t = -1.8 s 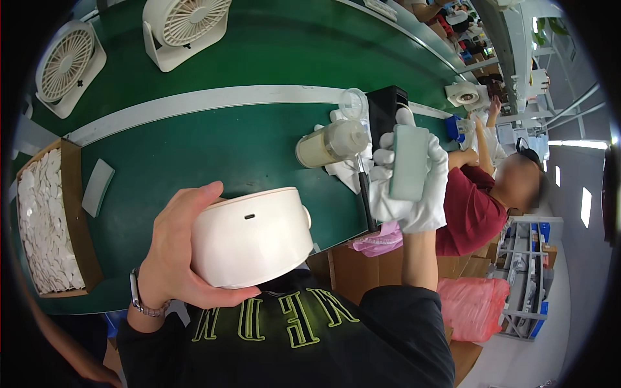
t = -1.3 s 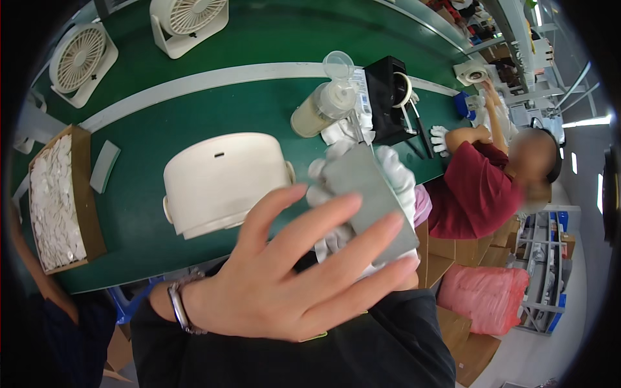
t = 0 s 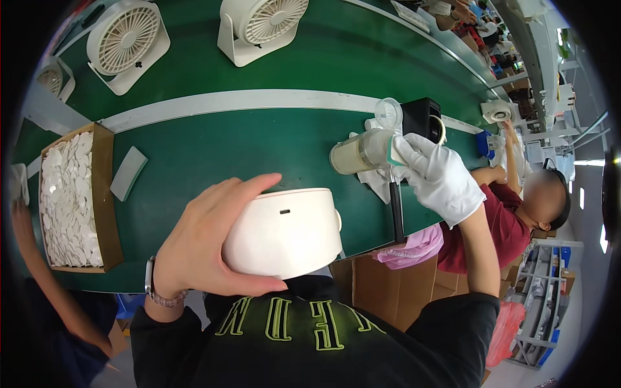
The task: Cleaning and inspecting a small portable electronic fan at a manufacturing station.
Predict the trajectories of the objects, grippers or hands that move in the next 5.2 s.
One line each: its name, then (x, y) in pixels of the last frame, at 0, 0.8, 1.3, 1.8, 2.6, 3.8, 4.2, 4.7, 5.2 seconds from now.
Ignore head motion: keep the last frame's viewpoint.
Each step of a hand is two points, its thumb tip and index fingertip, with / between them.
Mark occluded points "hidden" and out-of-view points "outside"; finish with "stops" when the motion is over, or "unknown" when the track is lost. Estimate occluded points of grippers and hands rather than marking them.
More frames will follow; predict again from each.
green and gray buffing block: (396, 150) (444, 203) (402, 149) (396, 151) (430, 197) (415, 200) (396, 225) (309, 258) (335, 278)
white wiping cloth: hidden (419, 250) hidden hidden (407, 244) hidden (377, 253) hidden hidden
left hand: (278, 281)/(276, 181) (269, 281)/(266, 177) (272, 282)/(269, 187) (274, 286)/(273, 191) (266, 273)/(270, 178) (266, 281)/(257, 173) (276, 283)/(266, 187) (287, 281)/(276, 202) (294, 288)/(285, 222)
right hand: (404, 170)/(398, 139) (488, 183)/(423, 161) (403, 173)/(409, 136) (399, 173)/(397, 143) (461, 172)/(413, 153) (424, 182)/(404, 180) (390, 229)/(377, 196) (331, 247)/(319, 213) (311, 272)/(333, 234)

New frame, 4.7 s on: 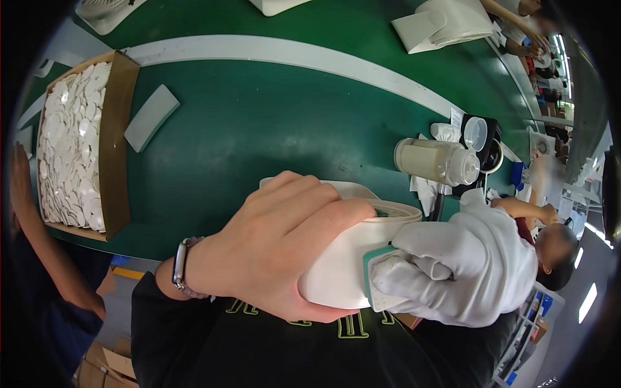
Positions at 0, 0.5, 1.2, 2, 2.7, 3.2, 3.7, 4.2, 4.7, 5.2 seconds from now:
cream portable desk fan: (349, 247) (363, 244) (362, 254) (364, 252) (353, 252) (359, 247) (357, 253) (314, 263) (359, 266) (369, 253)
green and gray buffing block: (378, 276) (395, 298) (449, 282) (406, 266) (397, 236) (399, 225) (429, 209) stops
white wiping cloth: hidden hidden hidden hidden hidden hidden (454, 257) (350, 309) (423, 327) (370, 300)
left hand: (345, 294)/(371, 214) (354, 304)/(371, 237) (346, 298)/(366, 228) (351, 298)/(372, 233) (327, 284)/(360, 218) (327, 283)/(359, 210) (330, 285)/(361, 209) (340, 284)/(357, 183) (345, 289)/(322, 165) (333, 301)/(330, 169)
right hand: (412, 275)/(427, 248) (383, 295)/(422, 265) (438, 279)/(470, 258) (400, 258)/(442, 227) (421, 210)/(425, 199) (404, 220)/(417, 208) (487, 250)/(496, 225) (317, 231)/(336, 130) (397, 360)/(385, 355) (331, 305)/(335, 289)

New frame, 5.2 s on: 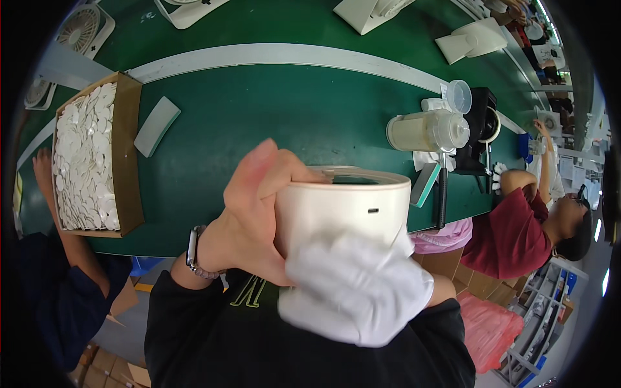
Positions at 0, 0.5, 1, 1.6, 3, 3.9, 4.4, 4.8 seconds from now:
cream portable desk fan: (343, 211) (328, 214) (335, 188) (338, 189) (340, 182) (302, 195) (319, 191) (315, 193)
white wiping cloth: (359, 267) (337, 257) (321, 249) hidden (390, 260) (381, 269) (374, 274) (388, 235)
left hand: (328, 276)/(266, 121) (305, 262)/(247, 128) (297, 234)/(287, 142) (292, 207)/(295, 120) (263, 153)/(293, 125) (277, 189)/(288, 137) (279, 171)/(291, 157) (278, 174)/(286, 146)
right hand: (323, 277)/(318, 255) (401, 250)/(421, 161) (282, 265)/(274, 237) (388, 203)/(411, 151) (374, 275)/(366, 268) (376, 219)/(391, 178) (345, 284)/(346, 282) (336, 300)/(336, 297)

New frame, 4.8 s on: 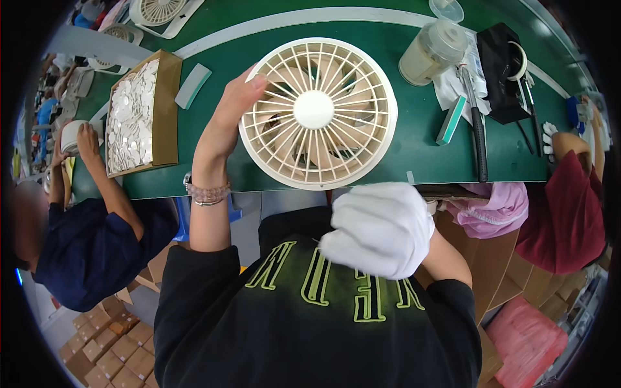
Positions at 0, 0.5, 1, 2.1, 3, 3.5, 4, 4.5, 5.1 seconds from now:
cream portable desk fan: (318, 113) (299, 115) (315, 123) (333, 137) (340, 107) (326, 98) (289, 135) (363, 142) (268, 162)
white wiping cloth: (388, 140) (400, 83) (423, 146) (321, 211) (411, 140) (368, 216) (441, 153) (494, 97) (464, 123)
left hand: (264, 78)/(286, 71) (238, 78)/(256, 74) (265, 149)/(236, 60) (335, 166)/(327, 76) (307, 115)/(310, 67) (255, 69)/(313, 55) (258, 96)/(314, 86) (275, 155)/(225, 81) (297, 185)/(229, 127)
right hand: (334, 232)/(330, 223) (396, 94)/(385, 58) (427, 131)/(427, 97) (330, 182)/(324, 90) (434, 75)/(443, 53) (404, 166)/(446, 93) (340, 146)/(294, 124) (498, 73)/(478, 59) (361, 144)/(345, 47)

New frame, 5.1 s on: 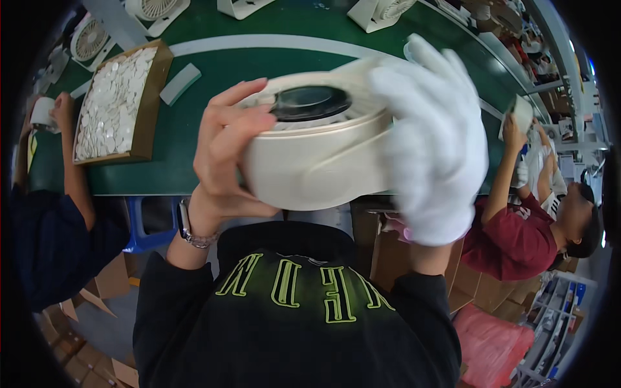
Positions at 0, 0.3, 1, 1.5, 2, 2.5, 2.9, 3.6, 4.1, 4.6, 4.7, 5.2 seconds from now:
cream portable desk fan: (320, 136) (314, 119) (308, 76) (283, 101) (305, 80) outside outside (378, 2) stops
white wiping cloth: (427, 136) (414, 145) (413, 137) (346, 155) (345, 128) (314, 149) (311, 151) (336, 149) hidden hidden hidden (343, 109)
cream portable desk fan: (243, 7) (243, 7) (243, 7) (243, 7) (243, 7) (243, 7) (243, 7) outside (289, 96) (328, 102) (328, 102) (307, 75)
left hand: (294, 179)/(271, 112) (235, 160)/(252, 103) (242, 79)/(252, 58) (236, 113)/(219, 58) (256, 102)/(311, 64) (368, 2)/outside (369, 2)/outside outside (281, 141)/(272, 64) (294, 142)/(287, 89) (293, 141)/(285, 88) (284, 111)/(276, 61)
right hand: (384, 130)/(378, 77) (413, 93)/(392, 60) (422, 104)/(423, 82) (343, 103)/(323, 89) (351, 70)/(323, 68) (305, 99)/(290, 109) (291, 108)/(276, 118) (345, 100)/(322, 103) (343, 71)/(362, 47) (340, 81)/(357, 55) (368, 76)/(374, 59) (268, 157)/(249, 115)

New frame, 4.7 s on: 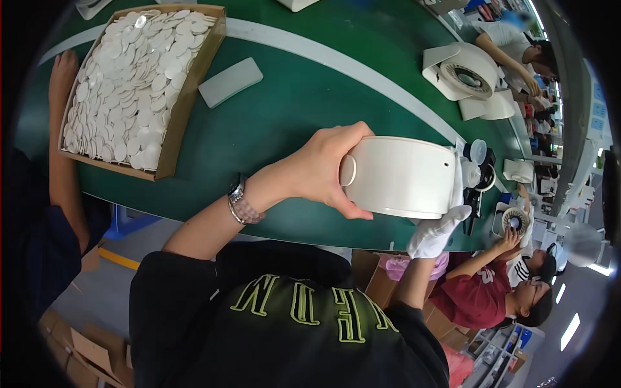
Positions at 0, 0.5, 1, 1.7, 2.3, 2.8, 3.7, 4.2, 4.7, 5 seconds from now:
white wiping cloth: hidden (420, 201) (377, 205) (415, 242) (452, 228) (423, 199) (434, 210) (441, 217) (414, 206) (425, 221)
cream portable desk fan: (401, 178) (381, 146) (392, 168) (363, 157) (345, 160) (324, 169) (350, 166) (348, 167) (325, 218) (320, 228)
left hand: (366, 215)/(372, 153) (367, 183)/(361, 106) (367, 172)/(380, 122) (347, 123)/(353, 113) (390, 151)/(395, 128) (378, 139)/(365, 101) (361, 206)/(387, 189) (356, 211)/(382, 155) (317, 266)/(342, 277) (314, 282)/(336, 291)
right hand: (462, 201)/(454, 154) (333, 220)/(338, 183) (361, 221)/(360, 205) (413, 245)/(416, 246) (443, 230)/(453, 221) (440, 195)/(431, 172) (437, 199)/(441, 173) (452, 220)/(455, 195) (434, 211)/(419, 189) (446, 221)/(432, 200)

